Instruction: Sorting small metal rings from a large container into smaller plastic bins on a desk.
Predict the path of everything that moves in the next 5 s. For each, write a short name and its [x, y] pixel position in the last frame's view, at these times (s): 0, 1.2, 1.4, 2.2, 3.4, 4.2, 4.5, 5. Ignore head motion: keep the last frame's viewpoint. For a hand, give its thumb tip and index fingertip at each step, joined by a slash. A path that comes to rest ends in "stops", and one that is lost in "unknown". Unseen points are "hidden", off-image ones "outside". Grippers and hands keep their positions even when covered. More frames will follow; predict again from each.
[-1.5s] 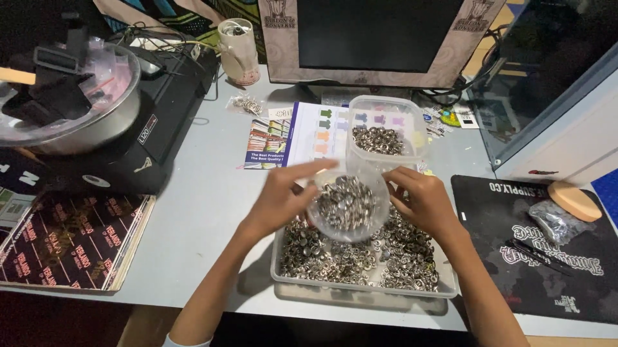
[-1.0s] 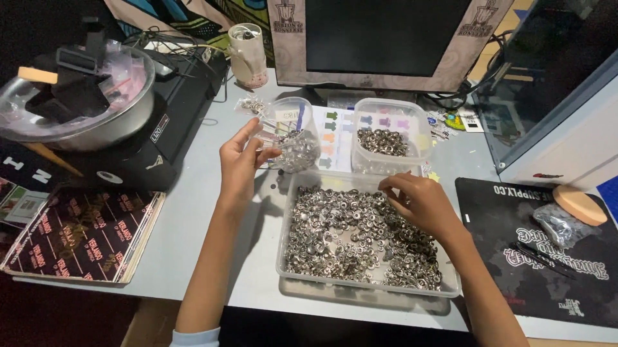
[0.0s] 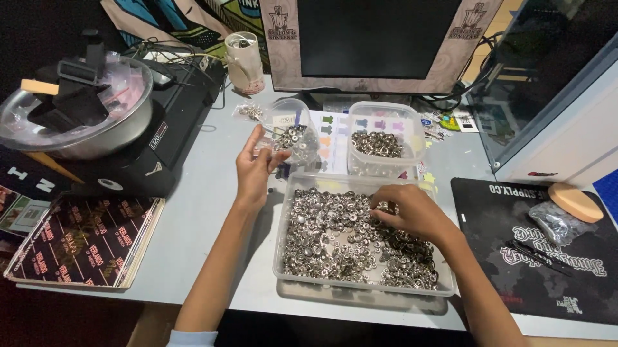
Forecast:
small round clear plastic cup of metal rings: [293, 137] [312, 142] stops
left hand: [269, 150]/[260, 127] [294, 154]/[276, 131] [325, 180]/[327, 167] [352, 228]/[355, 222] [318, 169]/[321, 157] [331, 195]/[335, 189] [350, 226]/[354, 216] [346, 216]/[350, 211]
right hand: [373, 214]/[367, 208] [379, 202]/[370, 194] [374, 203]/[370, 199] [365, 227]/[358, 223] [371, 234]/[365, 226] [371, 211]/[367, 208] [364, 219]/[360, 215] [365, 221]/[359, 216]

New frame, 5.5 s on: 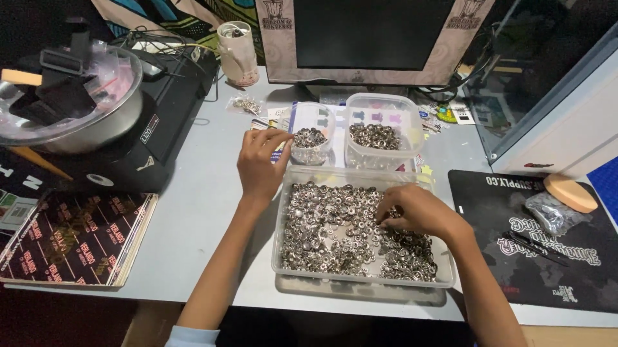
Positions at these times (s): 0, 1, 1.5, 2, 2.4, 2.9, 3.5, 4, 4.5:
left hand: [290, 142]/[292, 137] [340, 222]/[351, 200] [340, 229]/[345, 220] [336, 231]/[332, 224] [336, 223]/[334, 217] stops
right hand: [383, 227]/[374, 223] [382, 185]/[374, 181] [390, 170]/[393, 134] [373, 200]/[363, 194] [349, 245]/[342, 237] [346, 257]/[338, 250] [400, 141]/[396, 133] [376, 179]/[367, 174] [374, 207]/[363, 199]

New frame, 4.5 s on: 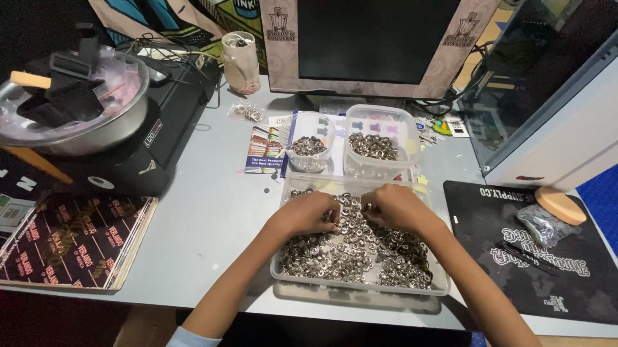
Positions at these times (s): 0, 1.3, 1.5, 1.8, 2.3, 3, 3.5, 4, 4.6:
left hand: [334, 232]/[331, 225] [343, 223]/[349, 209] [341, 234]/[347, 215] [334, 234]/[339, 226] [333, 231]/[338, 225] [340, 222]/[345, 219] [348, 219]/[350, 216] [347, 213]/[348, 212] [351, 211]/[353, 212]
right hand: [371, 215]/[361, 207] [367, 200]/[363, 194] [380, 183]/[377, 175] [395, 175]/[396, 141] [385, 227]/[378, 217] [360, 220]/[352, 221] [363, 213]/[352, 210] [360, 215]/[348, 210] [360, 214]/[356, 203]

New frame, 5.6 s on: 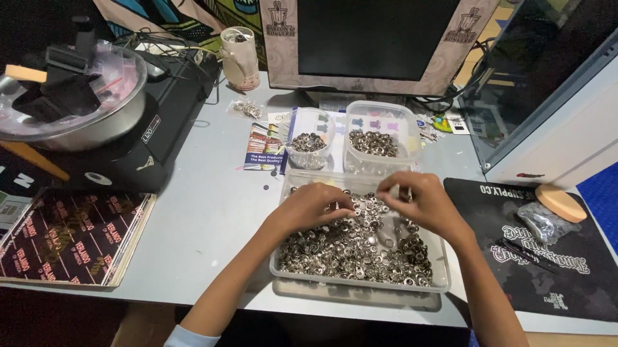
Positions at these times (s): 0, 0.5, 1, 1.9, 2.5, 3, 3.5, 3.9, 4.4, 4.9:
left hand: [348, 215]/[350, 212] [348, 215]/[349, 213] [349, 215]/[350, 214] [348, 216]/[349, 215] [347, 216]/[348, 214] [353, 222]/[352, 215] [350, 216]/[351, 210] [347, 197]/[346, 195] [309, 152]/[303, 152] [320, 151]/[318, 141]
right hand: [381, 196]/[377, 191] [389, 247]/[387, 242] [389, 249]/[388, 246] [383, 197]/[376, 185] [369, 229]/[364, 222] [362, 214]/[356, 211] [362, 216]/[354, 202] [364, 208]/[357, 193] [368, 227]/[361, 216] [366, 219]/[361, 210]

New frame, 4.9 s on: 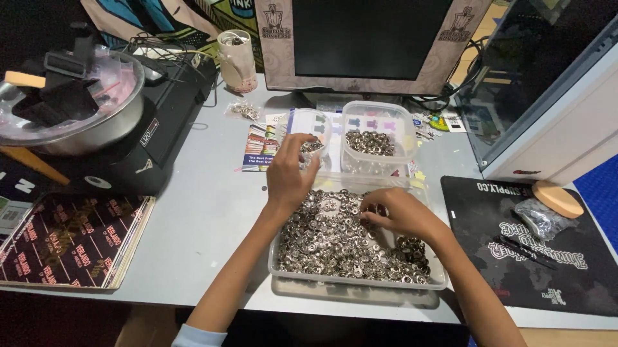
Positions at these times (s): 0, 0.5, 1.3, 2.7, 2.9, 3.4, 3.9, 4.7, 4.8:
left hand: [316, 152]/[314, 142] [350, 206]/[347, 200] [345, 193]/[343, 190] [345, 203]/[348, 200] [344, 217]/[348, 208] [341, 210]/[345, 205] [332, 173]/[337, 166] [335, 177]/[339, 172] [335, 178]/[339, 172]
right hand: [363, 219]/[358, 209] [360, 204]/[353, 200] [365, 203]/[359, 198] [362, 203]/[358, 202] [365, 201]/[361, 198] [390, 173]/[396, 135] [317, 266]/[298, 238] [401, 242]/[388, 250] [396, 231]/[384, 230]

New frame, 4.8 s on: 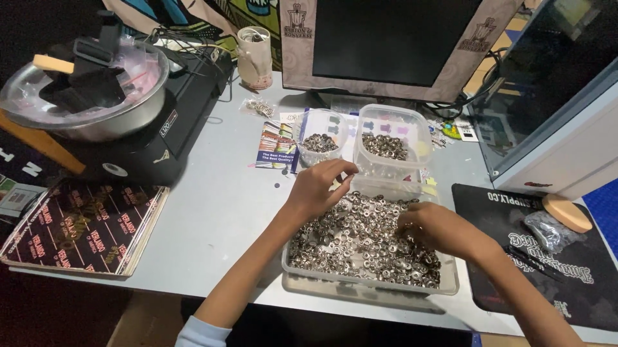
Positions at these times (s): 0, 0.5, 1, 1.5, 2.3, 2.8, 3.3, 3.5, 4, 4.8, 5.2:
handful of small metal rings: hidden hidden [358, 219] [363, 199] [366, 207] [368, 204] [368, 211] [366, 210] [365, 201] stops
left hand: [350, 178]/[355, 173] [349, 180]/[355, 175] [352, 184]/[357, 179] [354, 196]/[356, 189] [358, 210]/[361, 204] [359, 206]/[362, 201] [359, 211]/[363, 207] [363, 212]/[365, 206] [362, 204]/[362, 199] stops
right hand: [408, 234]/[395, 233] [383, 275]/[383, 256] [350, 223]/[343, 221] [367, 212]/[351, 188] [364, 217]/[368, 207] [364, 217]/[364, 205] [363, 218]/[367, 204] [363, 216]/[366, 206] [368, 203]/[368, 198] [366, 203]/[360, 198] [369, 202]/[366, 196]

